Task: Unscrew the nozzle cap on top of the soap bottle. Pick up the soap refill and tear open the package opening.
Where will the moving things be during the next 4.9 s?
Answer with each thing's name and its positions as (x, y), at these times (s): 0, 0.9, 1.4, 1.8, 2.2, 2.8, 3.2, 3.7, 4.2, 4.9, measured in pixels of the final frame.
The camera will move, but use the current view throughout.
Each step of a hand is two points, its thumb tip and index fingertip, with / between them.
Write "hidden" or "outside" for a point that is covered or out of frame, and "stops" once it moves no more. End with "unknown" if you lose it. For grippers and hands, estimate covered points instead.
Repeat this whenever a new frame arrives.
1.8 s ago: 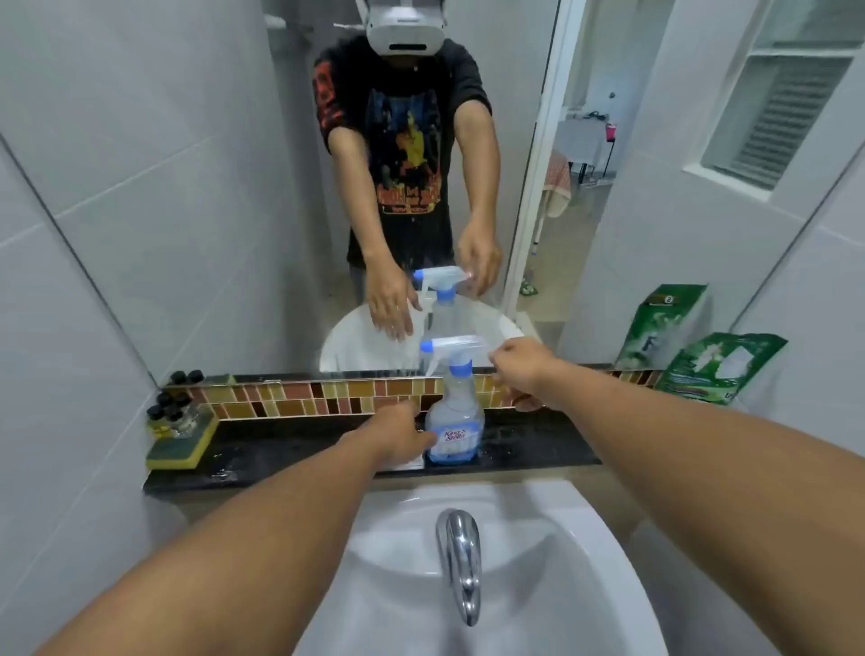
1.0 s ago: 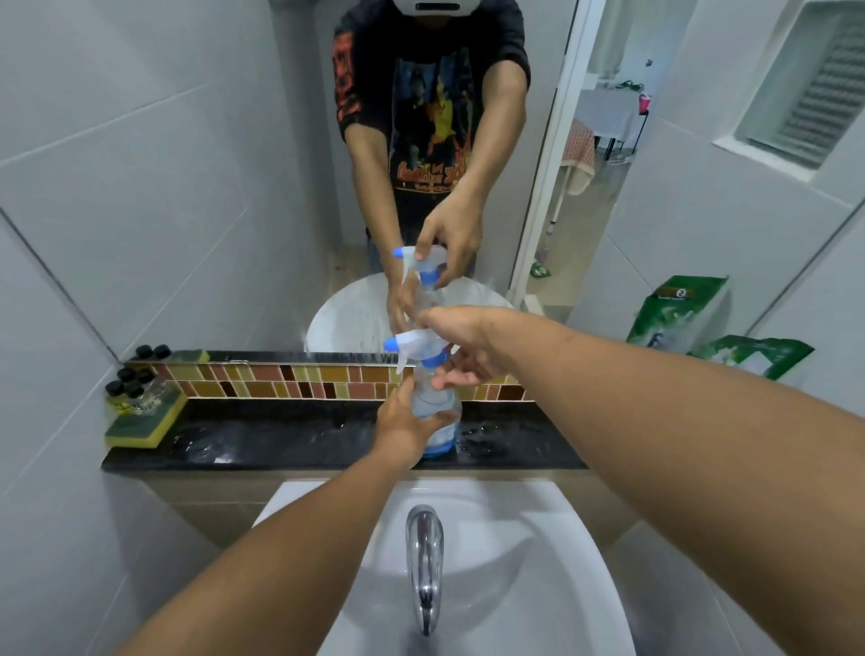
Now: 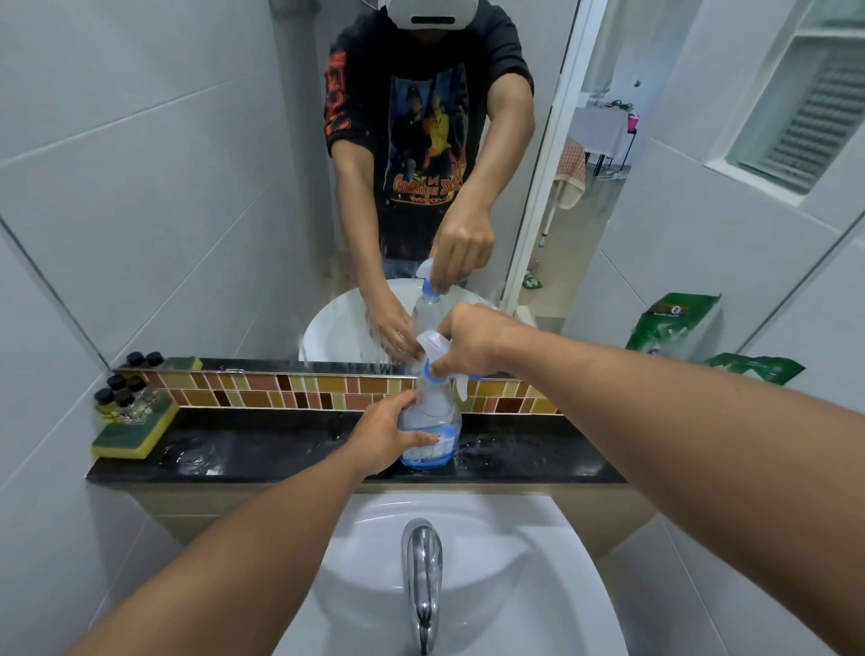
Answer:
white and blue spray nozzle cap: (437, 352) (510, 292) (667, 290) (598, 418) (532, 439) (523, 448) stops
green soap refill pouch: (750, 371) (750, 371) (750, 371) (750, 371) (750, 371) (750, 371) (750, 371) (750, 371) (750, 371) outside
clear soap bottle with blue label: (431, 423) (428, 421) (423, 424) (415, 425) (412, 426) stops
left hand: (436, 441)/(428, 400) (429, 442)/(425, 405) (422, 445)/(419, 406) (410, 446)/(409, 407) (409, 446)/(405, 409) (402, 448)/(398, 412) (397, 463)/(389, 420) (400, 485)/(373, 503) (534, 483)/(517, 487) (652, 436)/(622, 417)
right hand: (428, 370)/(448, 358) (499, 314)/(506, 307) (653, 295)/(634, 288) (584, 412)/(581, 414) (518, 430)/(528, 441) (518, 446)/(530, 443) (524, 451)/(542, 443) (587, 481)/(604, 467) (688, 498)/(712, 491) (689, 453)/(702, 435)

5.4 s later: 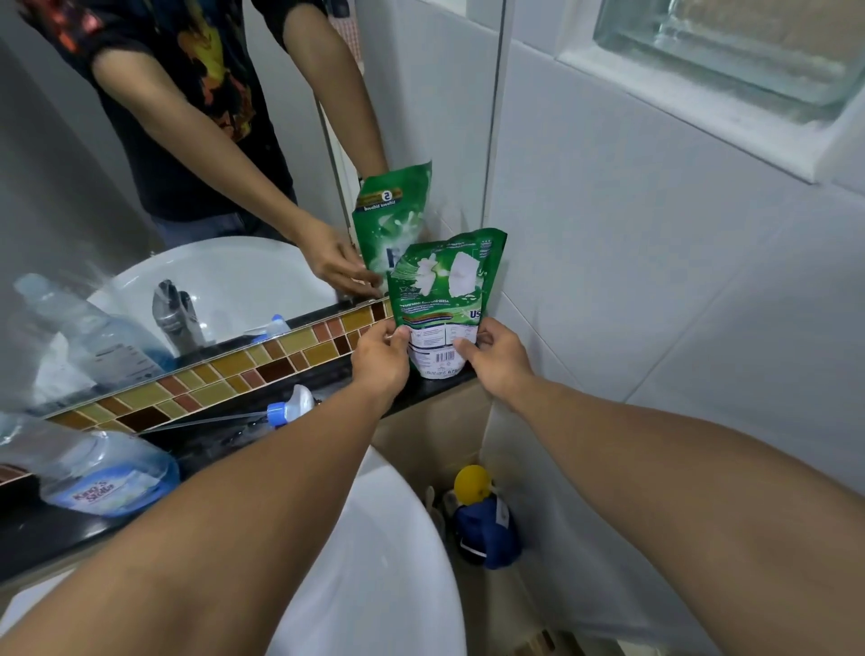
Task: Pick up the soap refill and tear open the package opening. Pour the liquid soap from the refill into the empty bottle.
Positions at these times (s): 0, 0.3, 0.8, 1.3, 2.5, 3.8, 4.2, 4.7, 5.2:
green soap refill pouch: (445, 302) (424, 311) (308, 318) (109, 367) outside outside outside outside outside
left hand: (402, 327)/(412, 337) (385, 336)/(395, 348) (290, 349)/(308, 360) (142, 384)/(192, 399) (90, 382)/(157, 394) (86, 379)/(150, 389) (83, 380)/(148, 391) (91, 381)/(152, 389) (85, 381)/(142, 395)
right hand: (456, 339)/(460, 330) (443, 343)/(444, 342) (361, 341)/(358, 337) (212, 368)/(217, 366) (112, 333)/(87, 336) (85, 323)/(45, 331) (78, 320)/(46, 332) (51, 324)/(48, 330) (42, 325)/(41, 328)

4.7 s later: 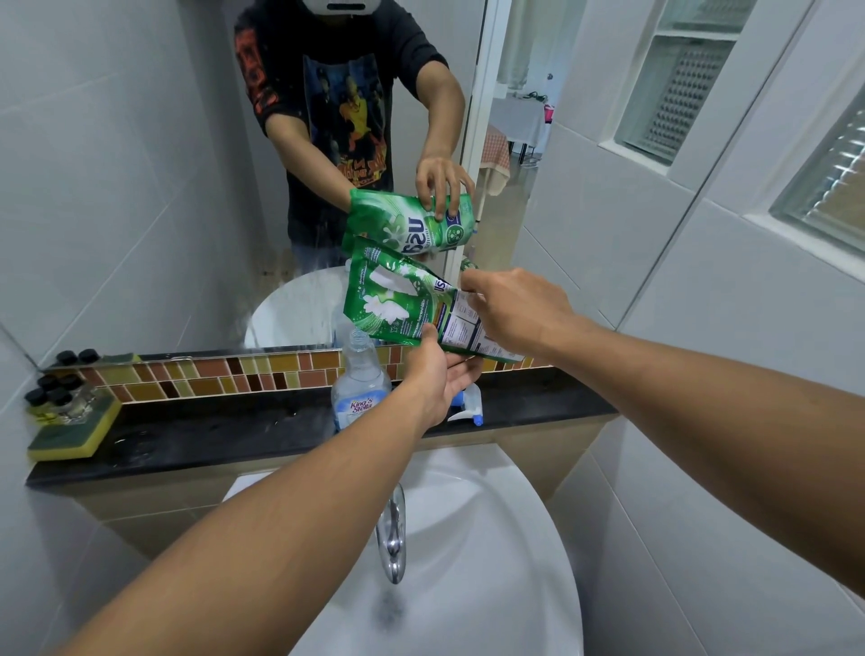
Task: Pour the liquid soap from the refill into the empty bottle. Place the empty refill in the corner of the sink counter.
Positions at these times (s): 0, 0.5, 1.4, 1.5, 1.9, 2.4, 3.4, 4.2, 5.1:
green soap refill pouch: (419, 303) (418, 303) (424, 309) (424, 312) (434, 311) (486, 311) (630, 345) (623, 336) (606, 341)
left hand: (431, 326)/(461, 340) (430, 325)/(459, 342) (432, 331)/(461, 348) (431, 333)/(457, 350) (423, 338)/(430, 351) (454, 337)/(447, 337) (565, 360)/(563, 345) (566, 354)/(565, 344) (458, 424)/(454, 421)
right hand: (473, 285)/(464, 288) (470, 284)/(463, 285) (474, 295)/(468, 298) (476, 300)/(473, 303) (476, 324)/(471, 321) (503, 352)/(501, 338) (592, 380)/(600, 367) (587, 366)/(591, 357) (538, 420)/(549, 411)

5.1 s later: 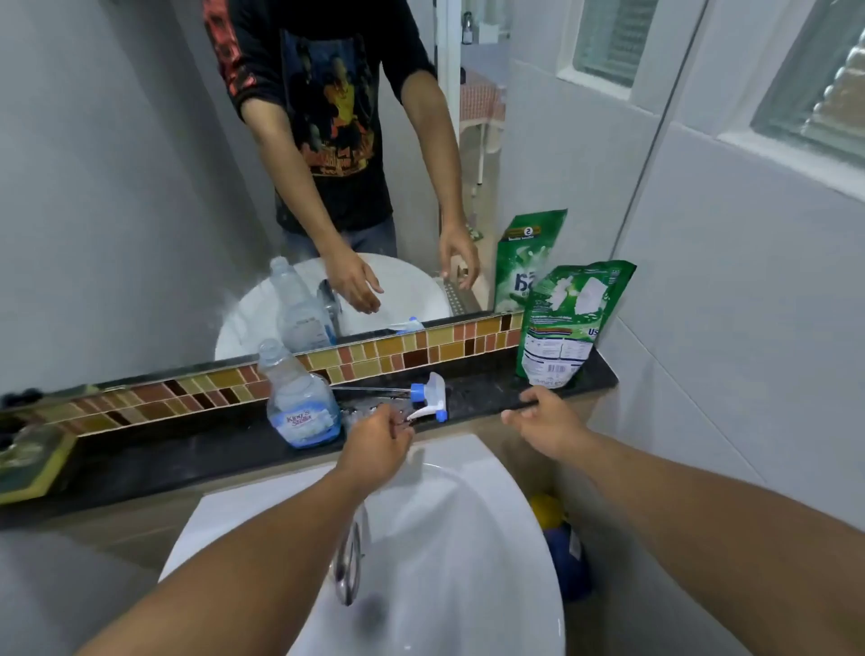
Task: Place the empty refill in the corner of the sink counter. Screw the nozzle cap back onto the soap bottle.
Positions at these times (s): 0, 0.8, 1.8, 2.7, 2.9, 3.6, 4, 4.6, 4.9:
white and blue spray nozzle cap: (431, 395) (428, 394) (434, 395) (511, 375) (500, 357) (478, 331) (448, 266) (292, 290) (275, 321)
left hand: (410, 426)/(404, 424) (273, 431)/(254, 422) (315, 380)/(300, 361) (319, 381)/(305, 366) stops
right hand: (502, 412)/(518, 399) (411, 397)/(413, 400) (417, 394)/(422, 379) (491, 378)/(492, 360) (478, 363)/(478, 343) (446, 339)/(446, 317) (413, 288)/(401, 260) (274, 317)/(246, 299) (258, 347)/(238, 334)

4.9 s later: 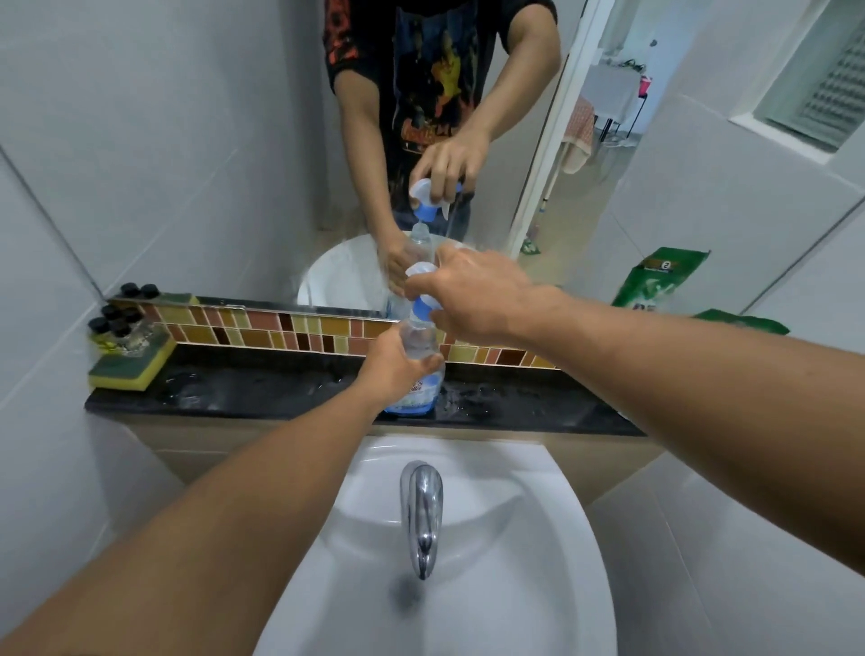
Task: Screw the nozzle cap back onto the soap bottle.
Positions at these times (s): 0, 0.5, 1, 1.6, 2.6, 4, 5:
white and blue spray nozzle cap: (422, 287) (413, 295) (427, 305) (407, 300) (420, 291) (426, 300) (407, 304)
right hand: (425, 309)/(407, 291) (421, 315)/(402, 301) (403, 280)/(380, 256) (418, 327)/(423, 295) (444, 317)/(398, 299) (473, 287)/(388, 293) (412, 327)/(421, 296)

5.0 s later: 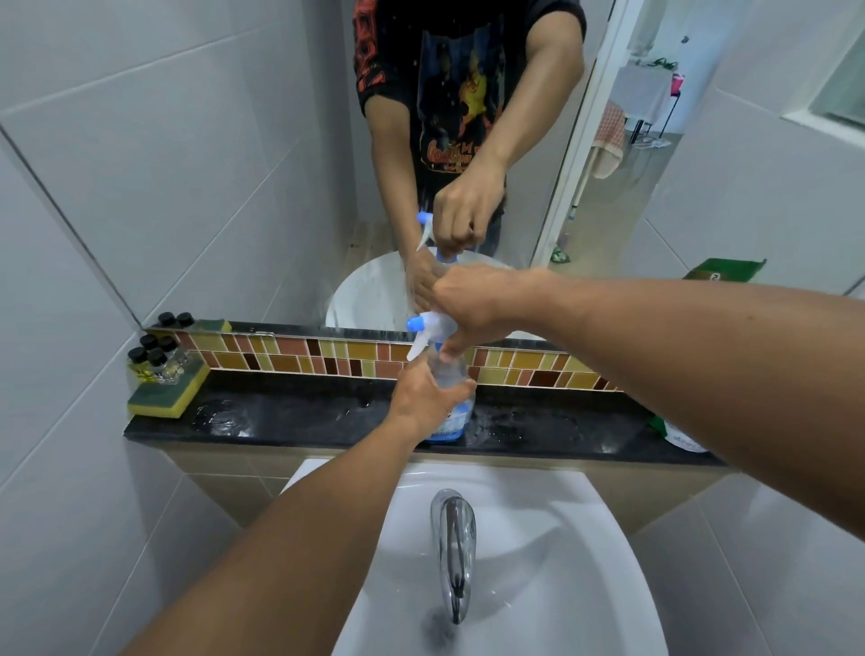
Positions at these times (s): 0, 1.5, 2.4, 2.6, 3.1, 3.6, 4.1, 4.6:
white and blue spray nozzle cap: (434, 330) (449, 322) (452, 327) (451, 328) (447, 328) (448, 325) (456, 324) (456, 324)
left hand: (474, 381)/(454, 364) (476, 378)/(458, 364) (476, 379)/(455, 363) (479, 376)/(455, 361) (477, 377)/(457, 370) (477, 377)/(456, 370) (494, 393)/(464, 360) (431, 429)/(429, 382)
right hand: (440, 354)/(448, 321) (471, 324)/(417, 299) (448, 326)/(432, 304) (448, 324)/(440, 305) (441, 332)/(464, 309) (435, 327)/(464, 316) (531, 325)/(522, 342) (469, 437)/(476, 396)

